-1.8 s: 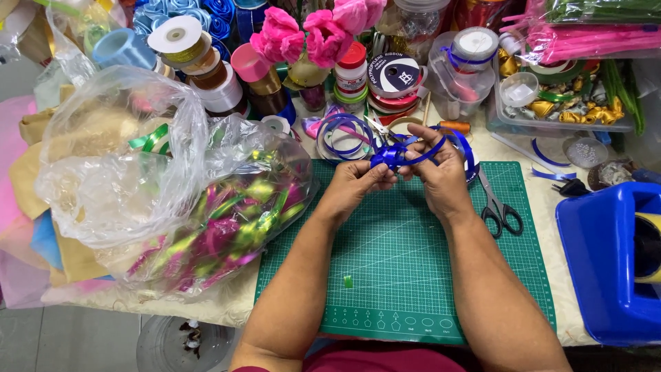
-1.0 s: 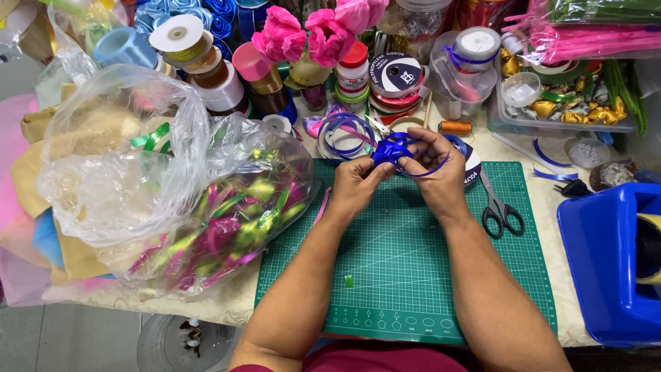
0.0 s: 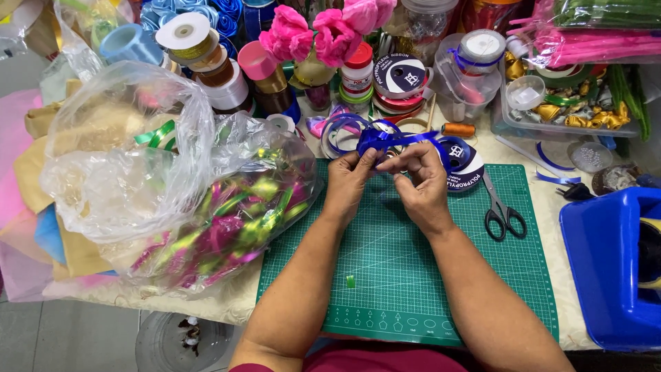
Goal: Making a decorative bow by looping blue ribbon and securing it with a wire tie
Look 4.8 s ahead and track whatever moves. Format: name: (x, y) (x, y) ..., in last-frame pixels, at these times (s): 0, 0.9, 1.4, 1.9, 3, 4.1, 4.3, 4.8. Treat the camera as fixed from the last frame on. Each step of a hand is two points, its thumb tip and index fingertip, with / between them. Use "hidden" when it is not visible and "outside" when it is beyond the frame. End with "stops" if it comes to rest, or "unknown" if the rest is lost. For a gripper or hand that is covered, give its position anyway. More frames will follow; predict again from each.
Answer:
blue ribbon bow: (380, 138) (380, 142) (384, 139) (388, 143) stops
left hand: (378, 146)/(385, 151) (377, 147)/(383, 148) (382, 151)/(388, 154) (386, 154)/(392, 159) (384, 157)/(385, 182) (394, 156)/(399, 163) (395, 157)/(399, 163) (391, 158)/(395, 169)
right hand: (392, 176)/(400, 156) (374, 173)/(378, 168) (391, 159)/(394, 157) (397, 157)/(398, 153) (396, 158)/(406, 143) (396, 159)/(409, 142) (397, 159)/(411, 143) (394, 163)/(408, 141)

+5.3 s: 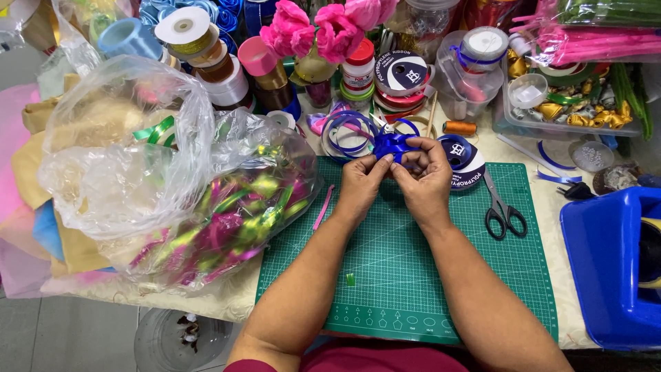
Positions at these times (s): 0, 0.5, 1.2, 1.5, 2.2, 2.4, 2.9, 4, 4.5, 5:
right hand: (393, 164)/(411, 141) (397, 163)/(408, 142) (397, 162)/(408, 140) (397, 164)/(411, 143) (396, 165)/(403, 152) (392, 165)/(388, 163) (394, 164)/(392, 162) (378, 178)/(385, 184) (392, 168)/(401, 151) (394, 163)/(393, 152)

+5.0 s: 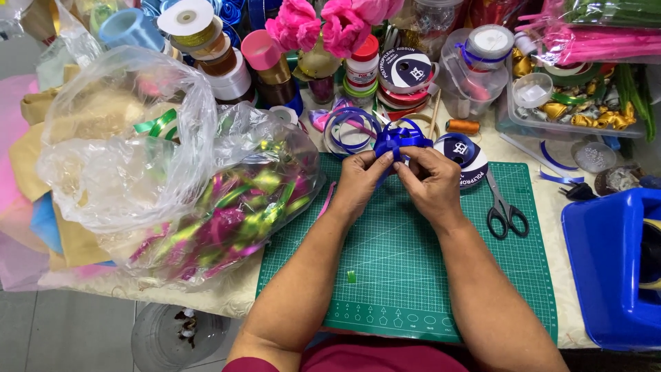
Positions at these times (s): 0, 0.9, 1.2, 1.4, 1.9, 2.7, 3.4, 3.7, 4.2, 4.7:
blue ribbon bow: (399, 142) (402, 142) (404, 141) (412, 140) (408, 139) (408, 143) (406, 146) (403, 147) (405, 145) (407, 142)
left hand: (397, 151)/(399, 157) (387, 153)/(396, 166) (387, 153)/(397, 168) (392, 150)/(401, 148) (395, 156)/(397, 154) (387, 155)/(396, 151) (394, 161)/(398, 153) (387, 157)/(390, 158) (365, 137)/(367, 137) (396, 163)/(373, 134)
right hand: (397, 160)/(396, 150) (396, 159)/(400, 161) (392, 161)/(398, 164) (400, 156)/(404, 158) (403, 154)/(407, 160) (400, 155)/(407, 163) (399, 164)/(407, 171) (395, 163)/(407, 174) (398, 158)/(406, 167) (400, 156)/(403, 166)

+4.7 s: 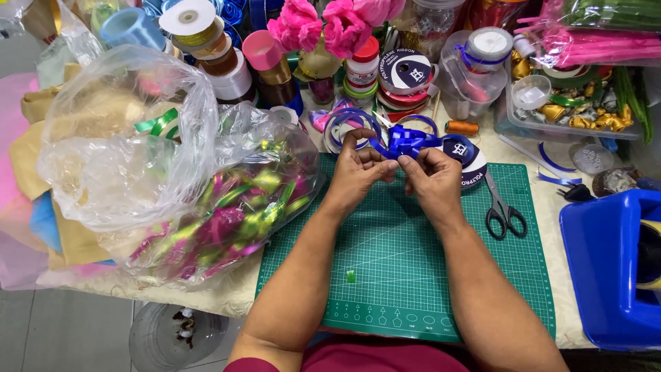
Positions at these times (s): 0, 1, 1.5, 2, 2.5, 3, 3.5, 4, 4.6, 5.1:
blue ribbon bow: (407, 143) (407, 146) (392, 153) (385, 154) (374, 155) (383, 164) (377, 160) (377, 160) (386, 158) (384, 155)
left hand: (396, 164)/(373, 135) (392, 160)/(381, 154) (367, 146)/(343, 114) (382, 142)/(378, 134) (370, 132)/(373, 141) (376, 140)/(383, 155) (378, 139)/(378, 148) (382, 137)/(377, 148) (402, 164)/(392, 152) (390, 145)/(396, 150)
right hand: (400, 157)/(403, 167) (396, 166)/(404, 172) (386, 175)/(392, 171) (377, 179)/(383, 181) (383, 171)/(382, 165) (396, 169)/(395, 161) (394, 165)/(398, 170) (378, 177)/(390, 159) (410, 158)/(409, 152) (360, 193)/(353, 189)

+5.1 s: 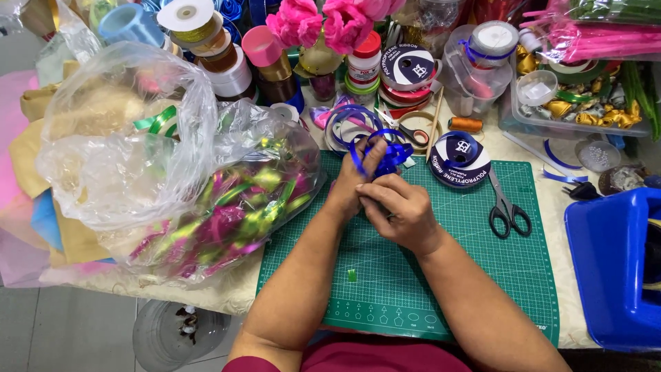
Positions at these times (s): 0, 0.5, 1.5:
left hand: (391, 143)/(397, 147) (367, 134)/(378, 143) (380, 144)/(384, 146)
right hand: (360, 192)/(353, 188) (393, 169)/(392, 166) (385, 174)/(378, 159)

